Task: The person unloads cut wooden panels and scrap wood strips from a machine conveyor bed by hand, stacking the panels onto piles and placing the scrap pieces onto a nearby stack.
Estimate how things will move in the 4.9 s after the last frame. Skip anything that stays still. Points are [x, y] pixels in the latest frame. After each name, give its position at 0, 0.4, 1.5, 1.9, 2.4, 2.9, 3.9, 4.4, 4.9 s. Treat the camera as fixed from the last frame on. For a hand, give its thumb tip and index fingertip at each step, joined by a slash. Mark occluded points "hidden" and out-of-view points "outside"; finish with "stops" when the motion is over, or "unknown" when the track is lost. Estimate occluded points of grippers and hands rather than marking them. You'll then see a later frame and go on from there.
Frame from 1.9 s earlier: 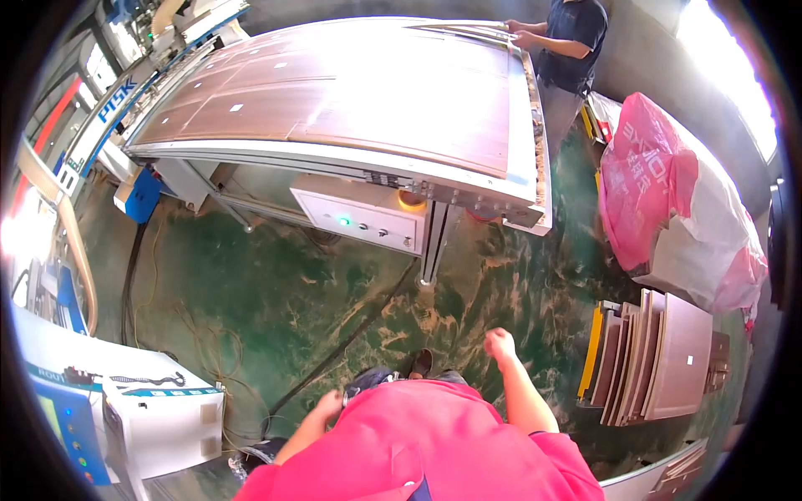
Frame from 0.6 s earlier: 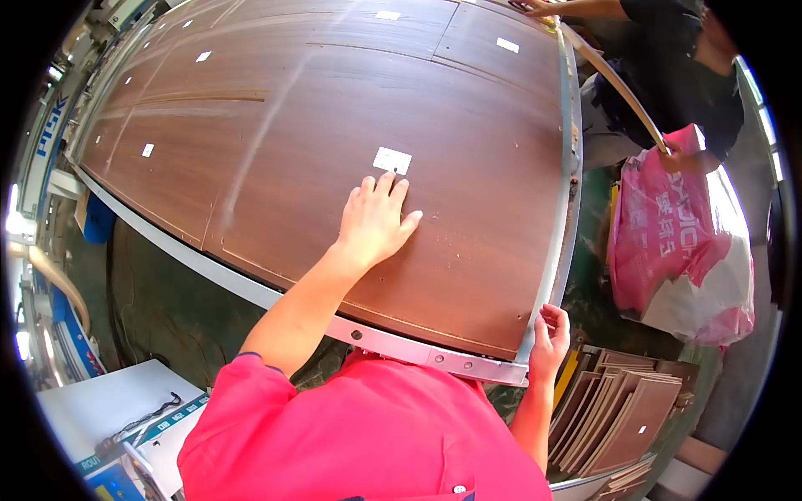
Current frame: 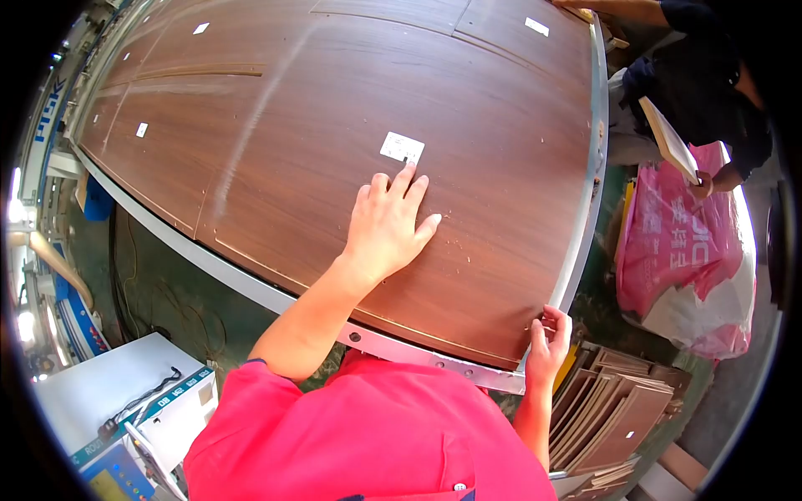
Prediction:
left hand: [431, 218]/[419, 180] [431, 215]/[421, 178] [274, 210]/[250, 190] [258, 223]/[226, 206] [232, 233]/[206, 218] [236, 237]/[208, 219] [238, 224]/[207, 214] [232, 228]/[203, 216] [240, 224]/[203, 213]
right hand: [536, 324]/[545, 310] [535, 323]/[544, 309] [524, 340]/[544, 322] [510, 339]/[539, 322] [503, 348]/[535, 331] [475, 370]/[530, 338] [491, 365]/[530, 342] [513, 356]/[544, 334] [476, 370]/[529, 338]

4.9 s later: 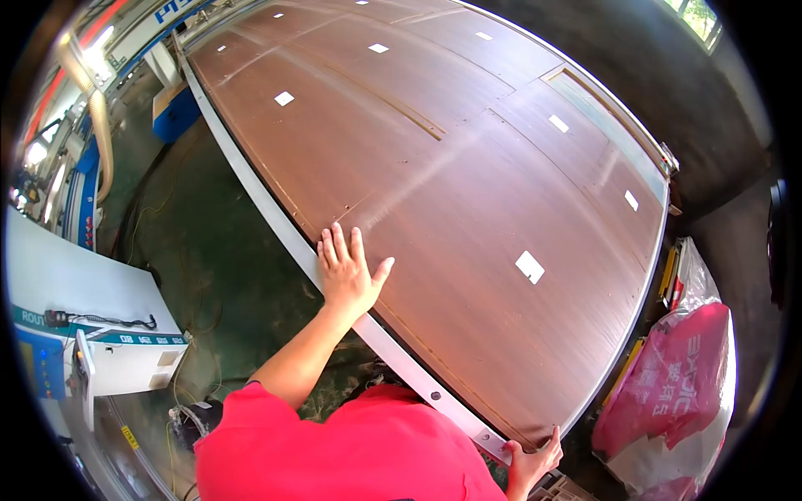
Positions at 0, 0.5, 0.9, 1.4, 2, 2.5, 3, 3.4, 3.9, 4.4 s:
large brown wooden panel: [516, 266] [522, 270] [528, 267] [507, 316] [479, 408] [476, 412] [530, 486] outside outside outside
left hand: [388, 260]/[352, 228] [394, 266]/[356, 234] [380, 239]/[352, 219] [331, 284]/[309, 266] [282, 336]/[271, 330] [329, 335]/[339, 332] [494, 428]/[495, 414] outside outside outside
right hand: [511, 447]/[561, 429] [539, 440]/[568, 431] [558, 437]/[572, 434] [533, 484]/[546, 482] outside outside outside outside outside outside

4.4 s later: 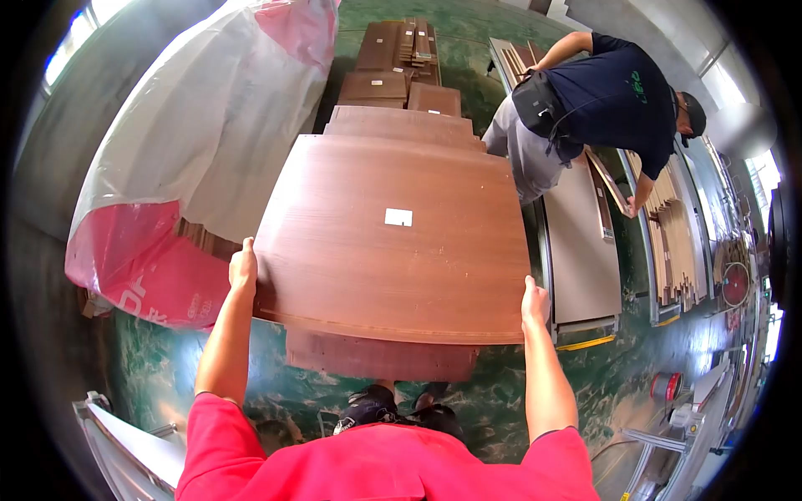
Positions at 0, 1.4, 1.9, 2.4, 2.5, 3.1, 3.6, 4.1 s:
large brown wooden panel: [396, 232] [394, 220] [390, 217] [394, 220] [392, 220] [365, 257] stops
left hand: [247, 238]/[252, 256] [352, 319]/[328, 297] [317, 295]/[293, 268] [306, 284]/[287, 253] [308, 285]/[287, 255] [317, 423]/[321, 428] [350, 500]/[368, 494] outside
right hand: [529, 278]/[525, 297] [475, 251]/[498, 240] [478, 278]/[500, 261] [467, 309]/[491, 293] [467, 308]/[491, 291] [427, 368]/[429, 349] [340, 456]/[331, 444] [226, 488]/[222, 482]

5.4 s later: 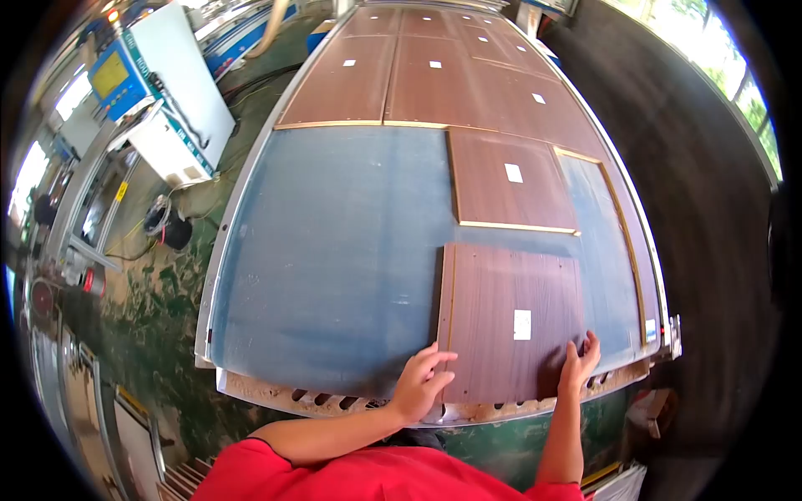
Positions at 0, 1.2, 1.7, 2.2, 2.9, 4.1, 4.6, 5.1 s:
small brown wooden panel: [514, 323] [512, 176] [511, 176] [500, 188] [500, 207] [511, 359] [509, 344] [504, 349]
small brown wooden panel: [511, 178] [512, 228] [516, 227] [498, 236] hidden hidden hidden hidden
left hand: [450, 373]/[452, 353] [479, 227]/[468, 187] [465, 220]/[462, 192] [440, 225]/[433, 193] [439, 226]/[424, 213] [438, 444]/[440, 431] [391, 452]/[398, 451] [283, 472]/[292, 470]
right hand: [572, 344]/[590, 332] [555, 217]/[576, 203] [570, 224]/[582, 212] [559, 240]/[564, 229] [575, 255]/[580, 243] [534, 414]/[526, 404] [528, 399]/[525, 390] [528, 423]/[528, 403]

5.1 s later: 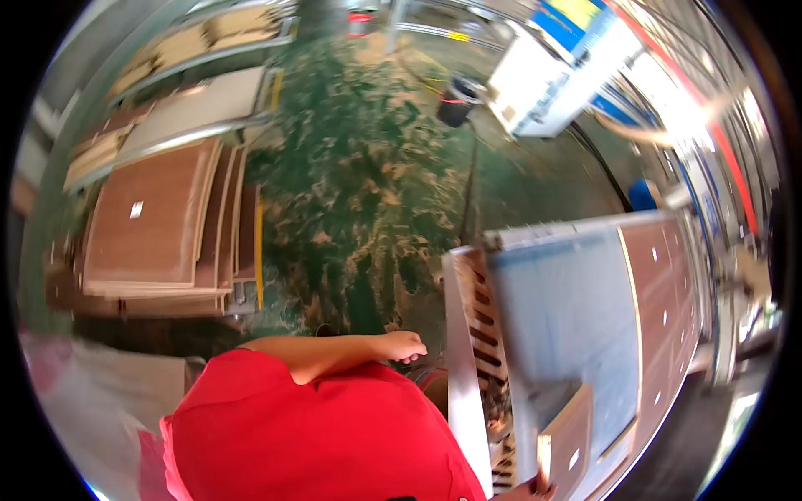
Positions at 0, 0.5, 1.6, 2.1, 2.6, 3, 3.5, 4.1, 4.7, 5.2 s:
small brown wooden panel: [568, 451] [563, 327] [124, 236] [65, 339] [55, 344] [68, 321] [88, 303] [102, 290] hidden hidden
left hand: [425, 353]/[419, 357] [334, 272]/[332, 287] [106, 307]/[110, 293] [78, 376]/[80, 373] [66, 371]/[66, 374] [71, 346]/[72, 347] [87, 325]/[89, 326] [99, 324]/[100, 331] [204, 360]/[213, 370] [213, 365]/[211, 370]
right hand: [550, 489]/[554, 482] [581, 388]/[590, 380] [105, 221]/[113, 211] [98, 305]/[98, 299] [89, 283]/[90, 280] [109, 231]/[110, 223] [114, 253]/[116, 243] stops

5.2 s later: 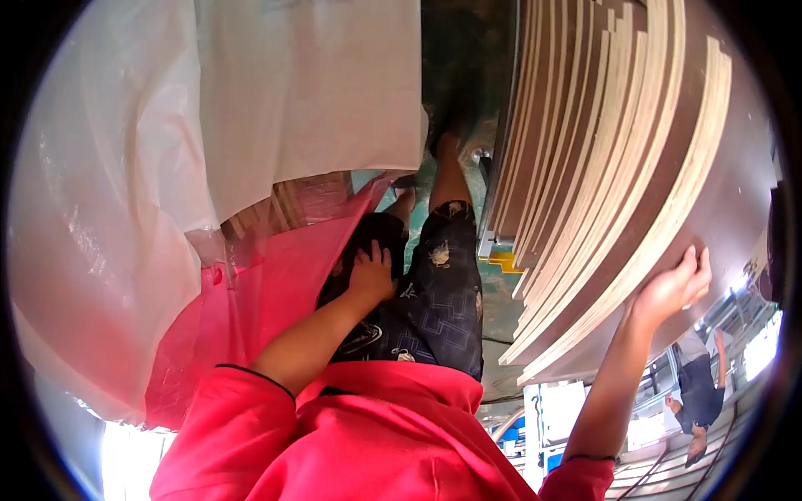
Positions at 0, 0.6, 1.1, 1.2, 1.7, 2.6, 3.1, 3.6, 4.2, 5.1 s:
left hand: [394, 280]/[384, 247] [387, 293]/[375, 260] [381, 302]/[371, 275] [382, 301]/[372, 275] [383, 294]/[368, 268] [375, 296]/[371, 278] [411, 325]/[410, 311] [426, 326]/[428, 315] [380, 386]/[382, 380] [377, 383]/[376, 369]
right hand: [693, 251]/[703, 249] [701, 254]/[705, 242] [641, 269]/[670, 253] [593, 254]/[635, 235] [390, 204]/[382, 176] [436, 381]/[436, 375] [397, 390]/[393, 378] [350, 386]/[343, 374] [312, 362]/[311, 356] [345, 404]/[348, 398]

